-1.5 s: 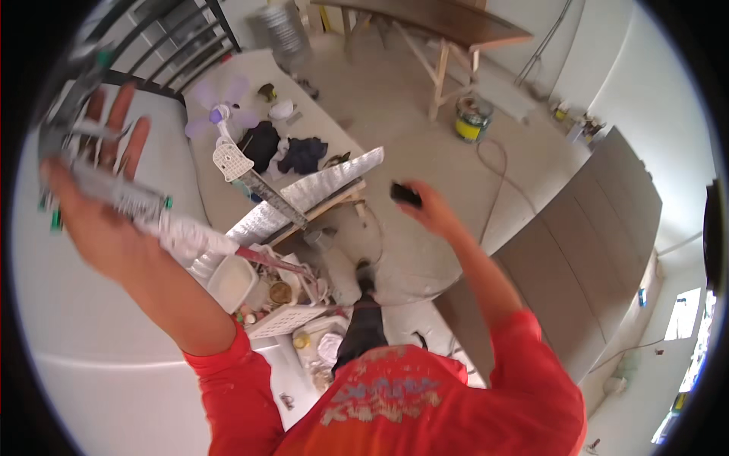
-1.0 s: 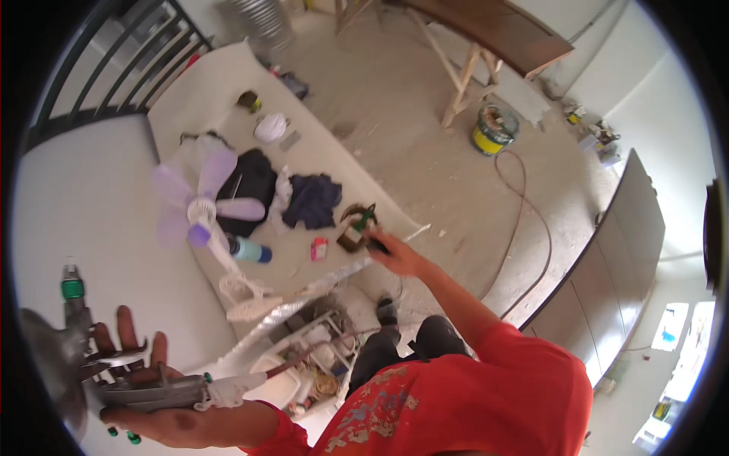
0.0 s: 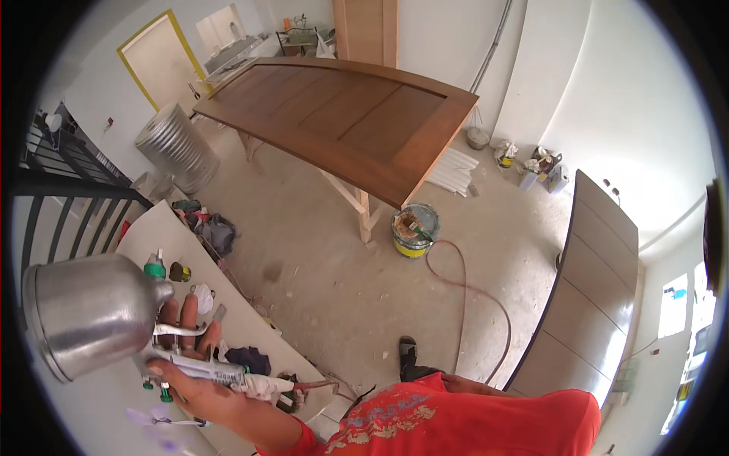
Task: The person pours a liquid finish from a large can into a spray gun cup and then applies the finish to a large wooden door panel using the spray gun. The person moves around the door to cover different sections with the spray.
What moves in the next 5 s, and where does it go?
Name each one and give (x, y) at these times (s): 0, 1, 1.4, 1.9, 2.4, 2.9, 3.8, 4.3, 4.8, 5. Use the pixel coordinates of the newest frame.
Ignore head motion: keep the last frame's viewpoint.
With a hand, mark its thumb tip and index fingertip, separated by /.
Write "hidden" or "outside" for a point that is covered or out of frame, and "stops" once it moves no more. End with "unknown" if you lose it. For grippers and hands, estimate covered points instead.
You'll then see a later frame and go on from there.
metal spray gun with cup: (131, 325) (145, 179) (146, 161) (152, 142) (156, 131) (173, 117) (209, 91) (231, 80) (231, 91) (236, 99)
red air hose: (319, 385) (224, 243) (161, 222) (194, 188) (216, 178) (206, 159) (210, 147) (205, 135) (198, 164) (200, 169)
left hand: (141, 362)/(154, 315) (142, 195)/(150, 190) (146, 177)/(143, 176) (138, 173)/(143, 173) (161, 146)/(163, 150) (184, 116)/(192, 115) (204, 100)/(219, 94) (216, 90)/(234, 85) (215, 104)/(237, 95) (219, 110)/(241, 108)
right hand: (438, 380)/(427, 379) (385, 302)/(385, 304) (362, 269)/(364, 275) (258, 254)/(266, 255) (246, 224)/(252, 226) (265, 220)/(271, 222) (243, 233)/(248, 234) (240, 228)/(250, 229) (218, 166)/(236, 156) (221, 156)/(230, 151)

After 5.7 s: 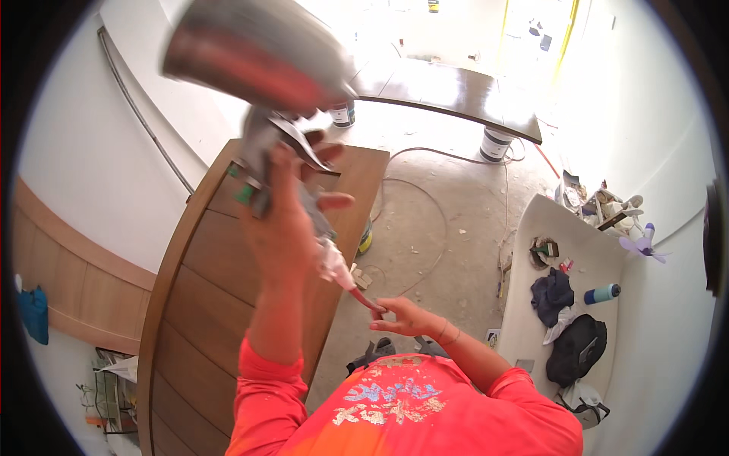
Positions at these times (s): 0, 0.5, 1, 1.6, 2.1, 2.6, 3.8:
metal spray gun with cup: (271, 108) (286, 76) (376, 112) (372, 110) (334, 127) (381, 115) (388, 117)
red air hose: (370, 304) (384, 333) (398, 348) (385, 335) (403, 352) (414, 356) (395, 343)
left hand: (279, 139)/(297, 123) (283, 93)/(289, 96) (364, 123)/(363, 128) (356, 129)/(358, 131) (323, 157)/(324, 154) (369, 129)/(369, 132) (376, 130)/(380, 134)
right hand: (378, 325)/(380, 318) (470, 363)/(477, 364) (495, 356)/(502, 358) (483, 360)/(489, 362) (487, 339)/(494, 339) (499, 348)/(502, 349) (508, 313)/(511, 317)

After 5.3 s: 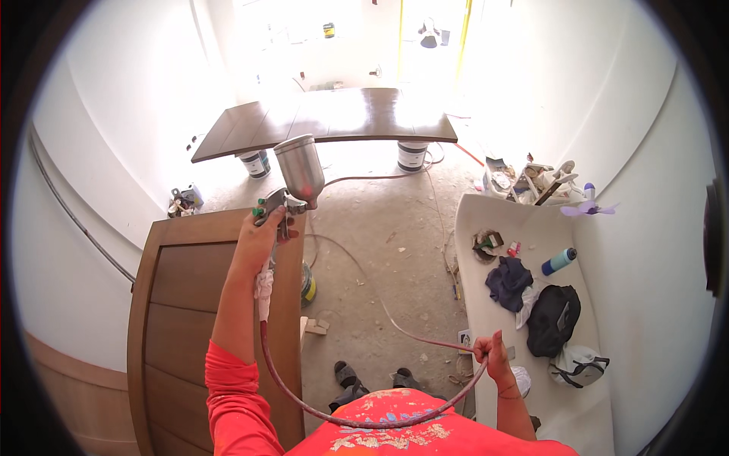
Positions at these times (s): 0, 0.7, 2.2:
metal spray gun with cup: (290, 192) (297, 183) (148, 200)
red air hose: (370, 425) (390, 410) (212, 324)
left hand: (281, 208)/(287, 207) (288, 195)/(291, 200) (144, 208)/(145, 212)
right hand: (502, 331)/(481, 359) (513, 328)/(497, 354) (288, 312)/(316, 322)

